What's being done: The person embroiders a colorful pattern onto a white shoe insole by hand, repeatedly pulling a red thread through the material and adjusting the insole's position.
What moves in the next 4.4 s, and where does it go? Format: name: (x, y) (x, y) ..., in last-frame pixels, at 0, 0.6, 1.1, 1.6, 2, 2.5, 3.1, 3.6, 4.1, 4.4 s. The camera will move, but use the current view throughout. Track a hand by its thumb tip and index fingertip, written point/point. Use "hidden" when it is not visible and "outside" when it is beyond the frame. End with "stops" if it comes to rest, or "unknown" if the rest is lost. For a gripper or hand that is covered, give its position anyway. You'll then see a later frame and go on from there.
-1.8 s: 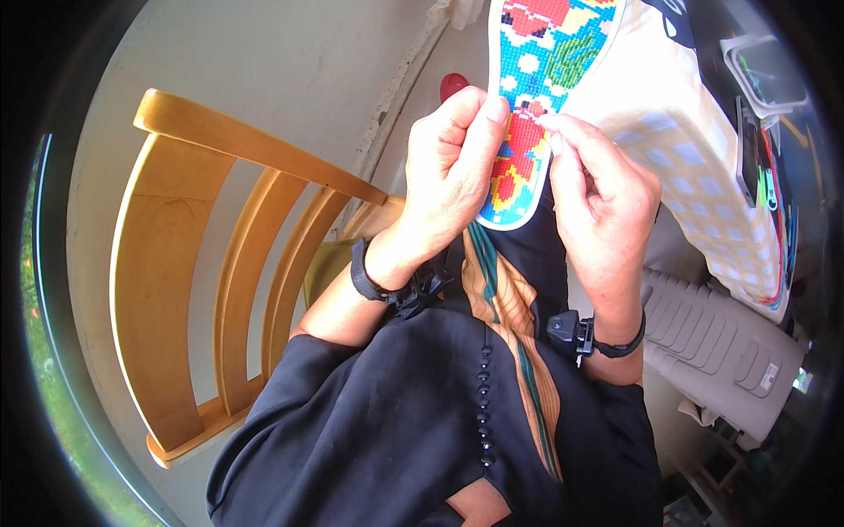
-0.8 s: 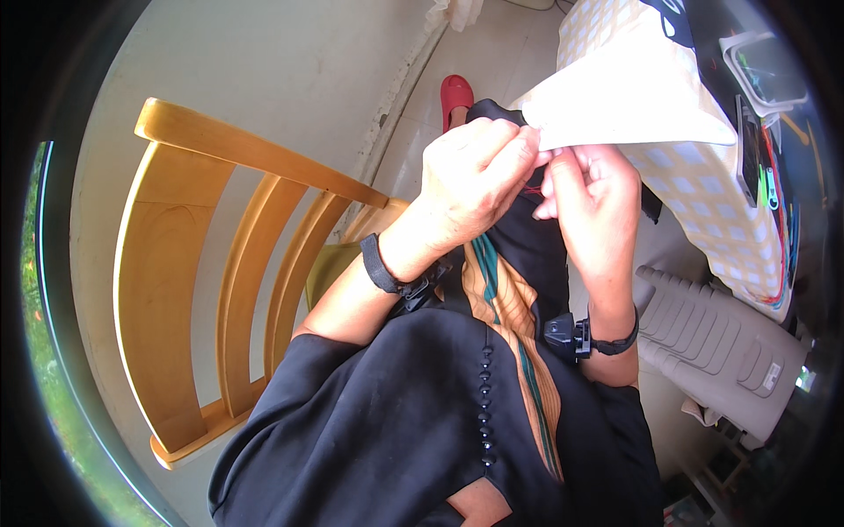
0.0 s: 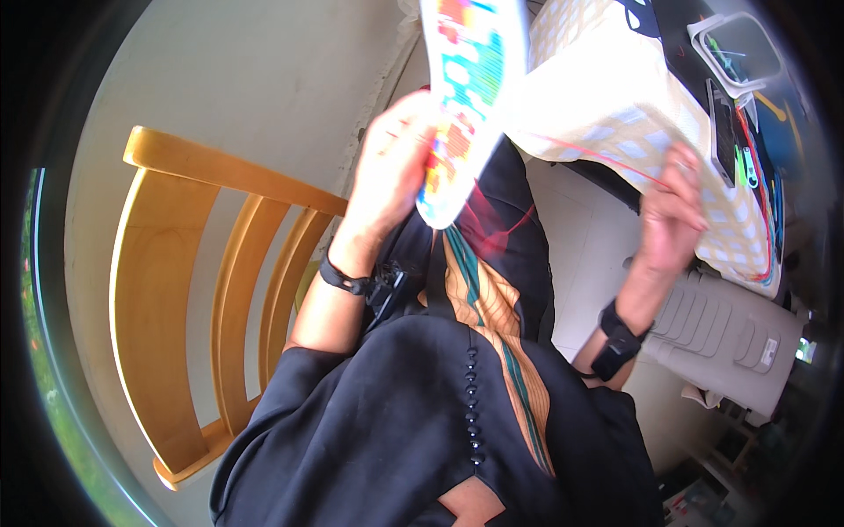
embroidered shoe insole: (470, 92) (400, 108) (441, 115) (450, 111) (487, 108) (505, 93) (432, 73) (424, 66) (520, 97) (526, 103)
needle with red thread: (607, 161) (587, 194) (472, 125) (472, 123) (510, 130) (557, 141) (608, 157) (594, 199) (516, 123) (516, 131)
left hand: (437, 109)/(456, 111) (399, 97)/(418, 119) (435, 118)/(467, 157) (450, 119)/(468, 156) (459, 121)/(486, 133) (458, 128)/(472, 140) (410, 98)/(425, 102) (395, 97)/(410, 93) (480, 129)/(495, 128) (487, 131)/(501, 132)
right hand: (701, 173)/(701, 175) (691, 194)/(692, 182) (499, 142)/(488, 123) (502, 145)/(491, 126) (505, 133)/(499, 115) (488, 153)/(493, 121) (722, 181)/(708, 164) (725, 231)/(723, 225) (545, 157)/(538, 127) (549, 158)/(536, 130)

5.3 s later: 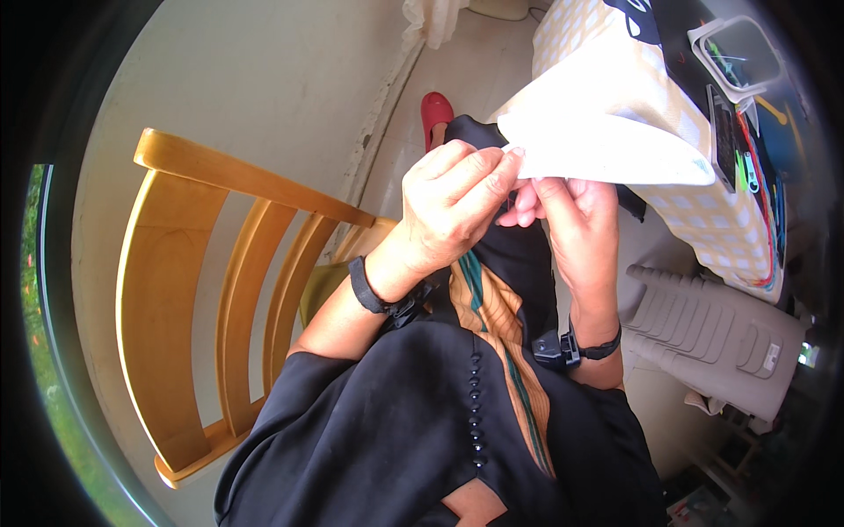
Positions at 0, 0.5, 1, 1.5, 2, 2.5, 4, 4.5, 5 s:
embroidered shoe insole: (580, 149) (538, 225) (546, 158) (478, 102) (410, 94) (450, 121) (548, 161) (497, 124) (513, 124)
needle with red thread: (521, 163) (525, 176) (581, 182) (610, 185) (567, 201) (482, 138) hidden (585, 213) (585, 207)
left hand: (502, 181)/(515, 154) (495, 186)/(492, 182) (506, 168)/(522, 180) (452, 119)/(470, 128) (405, 110)/(423, 138) (448, 134)/(472, 179) (513, 162)/(513, 186) (460, 142)/(470, 156) (459, 150)/(473, 155)
right hand: (542, 165)/(525, 161) (526, 185)/(508, 186) (609, 153)/(590, 156) (700, 224)/(702, 210) (697, 224)/(699, 216) (523, 159)/(505, 133) (537, 186)/(524, 160) (519, 176)/(532, 159) (500, 171)/(512, 171)

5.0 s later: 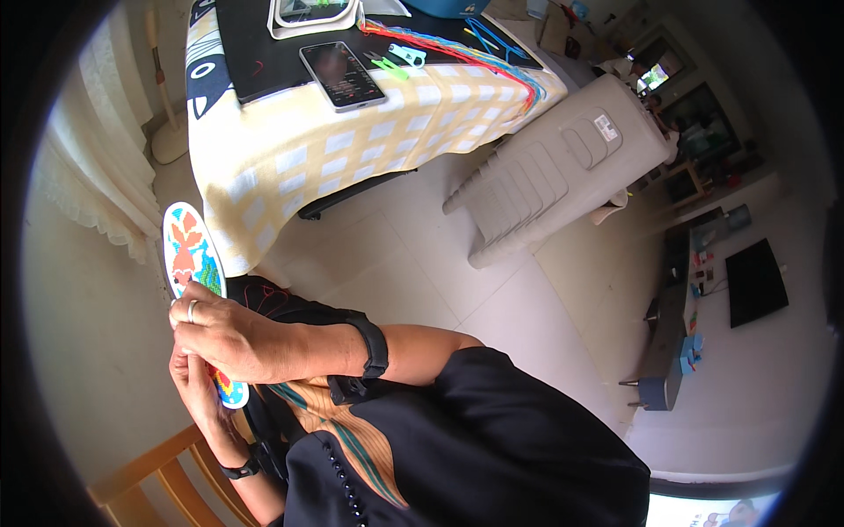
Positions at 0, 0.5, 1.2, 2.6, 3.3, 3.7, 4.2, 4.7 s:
embroidered shoe insole: (196, 283) (173, 317) (180, 300) (205, 301) (203, 279) (215, 268) (154, 308) (120, 324)
needle with red thread: (264, 292) (334, 216) (318, 242) (213, 321) (210, 320) (208, 320) (246, 295) (285, 266)
left hand: (188, 340)/(199, 332) (169, 345)/(182, 349) (181, 320)/(188, 336) (203, 337)/(215, 324) (215, 337)/(211, 328) (222, 335)/(219, 326) (161, 346)/(162, 334) (128, 362)/(131, 347)
right hand: (194, 349)/(196, 343) (456, 111)/(442, 108) (423, 142)/(401, 139) (246, 322)/(221, 314) (232, 328)/(224, 320) (227, 306)/(227, 298) (279, 277)/(277, 274) (350, 230)/(347, 231)

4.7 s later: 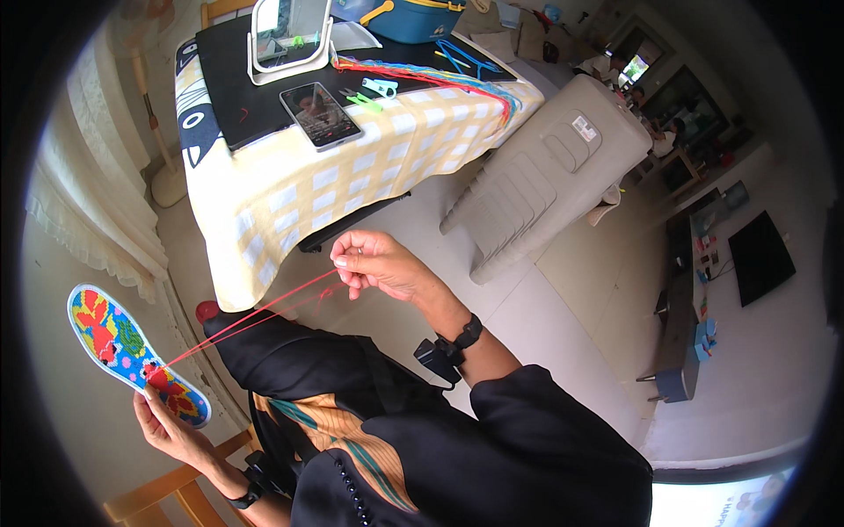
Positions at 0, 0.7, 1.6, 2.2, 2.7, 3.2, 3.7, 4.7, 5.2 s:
embroidered shoe insole: (137, 358) (132, 356) (144, 346) (150, 344) (152, 345) (150, 346) (147, 351) (287, 392) (286, 381)
needle with red thread: (283, 298) (278, 292) (297, 281) (293, 266) (290, 277) (289, 276) (286, 289) hidden hidden
left hand: (146, 392)/(148, 379) (146, 387)/(146, 374) (150, 380)/(154, 369) (157, 377)/(158, 364) (158, 377)/(158, 365) (157, 379)/(158, 366) (154, 381)/(156, 370) (244, 383)/(242, 383) (258, 392)/(258, 395)
right hand: (339, 260)/(336, 261) (351, 245)/(347, 244) (369, 233)/(364, 233) (384, 225)/(376, 212) (380, 238)/(369, 204) (373, 245)/(366, 204) (365, 240)/(346, 233) (256, 378)/(259, 381) (250, 356)/(254, 361)

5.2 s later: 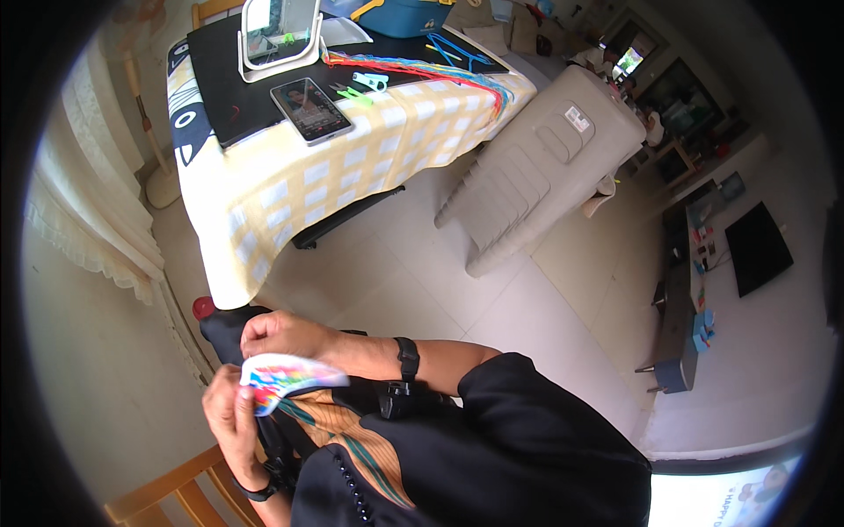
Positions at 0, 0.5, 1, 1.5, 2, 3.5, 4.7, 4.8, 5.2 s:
embroidered shoe insole: (280, 375) (153, 386) (150, 368) (182, 358) (181, 357) (199, 334) (170, 358) (174, 347) (183, 356)
needle with red thread: hidden (307, 281) (312, 294) (194, 367) (188, 370) (211, 328) (314, 225) (314, 227) (198, 341)
left hand: (251, 387)/(252, 390) (162, 396)/(162, 377) (161, 383)/(173, 379) (187, 365)/(211, 375) (191, 361)/(212, 382) (188, 352)/(209, 352) (161, 370)/(175, 365) (168, 361)/(185, 359) (172, 366)/(191, 361)
right hand: (244, 351)/(247, 356) (409, 189)/(402, 190) (416, 185)/(414, 183) (214, 365)/(196, 361) (209, 360)/(195, 359) (226, 326)/(213, 325) (489, 104)/(490, 111) (445, 118)/(446, 116) (216, 336)/(201, 329)

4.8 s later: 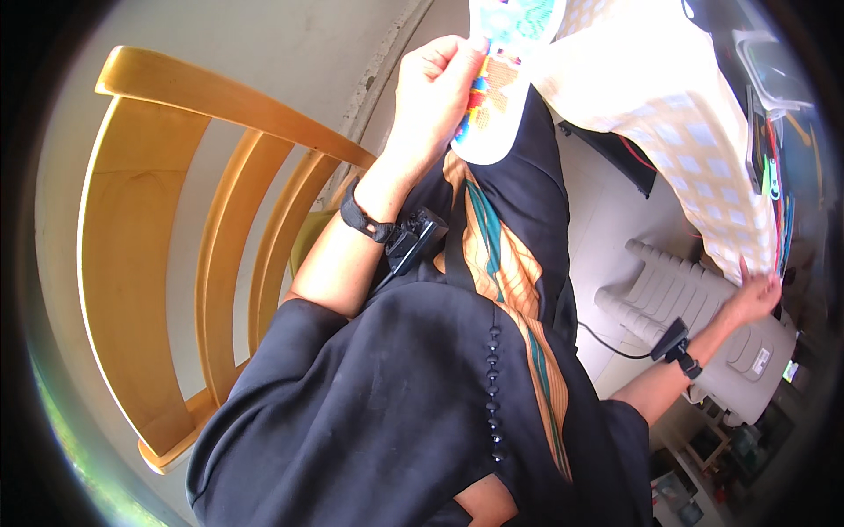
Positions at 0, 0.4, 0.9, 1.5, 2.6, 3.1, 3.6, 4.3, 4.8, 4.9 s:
embroidered shoe insole: (509, 50) (558, 82) (566, 91) (601, 85) (505, 52) (477, 28) (528, 73) (564, 100) (565, 114) (557, 106)
needle with red thread: (636, 154) (587, 103) (574, 103) (551, 97) (634, 158) (619, 199) (583, 99) (597, 113) (614, 89) (609, 92)
left hand: (485, 45)/(494, 69) (539, 66)/(543, 92) (549, 77)/(548, 98) (551, 115)/(547, 110) (480, 58)/(496, 79) (476, 45)/(488, 69) (530, 81)/(547, 130) (554, 119)/(565, 153) (555, 125)/(545, 171) (543, 108)/(541, 158)
right hand: (769, 271)/(768, 269) (611, 135)/(613, 110) (589, 133)/(588, 104) (574, 122)/(573, 116) (740, 194)/(734, 180) (734, 247)/(735, 242) (605, 134)/(600, 112) (598, 126)/(609, 114) (619, 111)/(633, 99) (618, 115)/(628, 102)

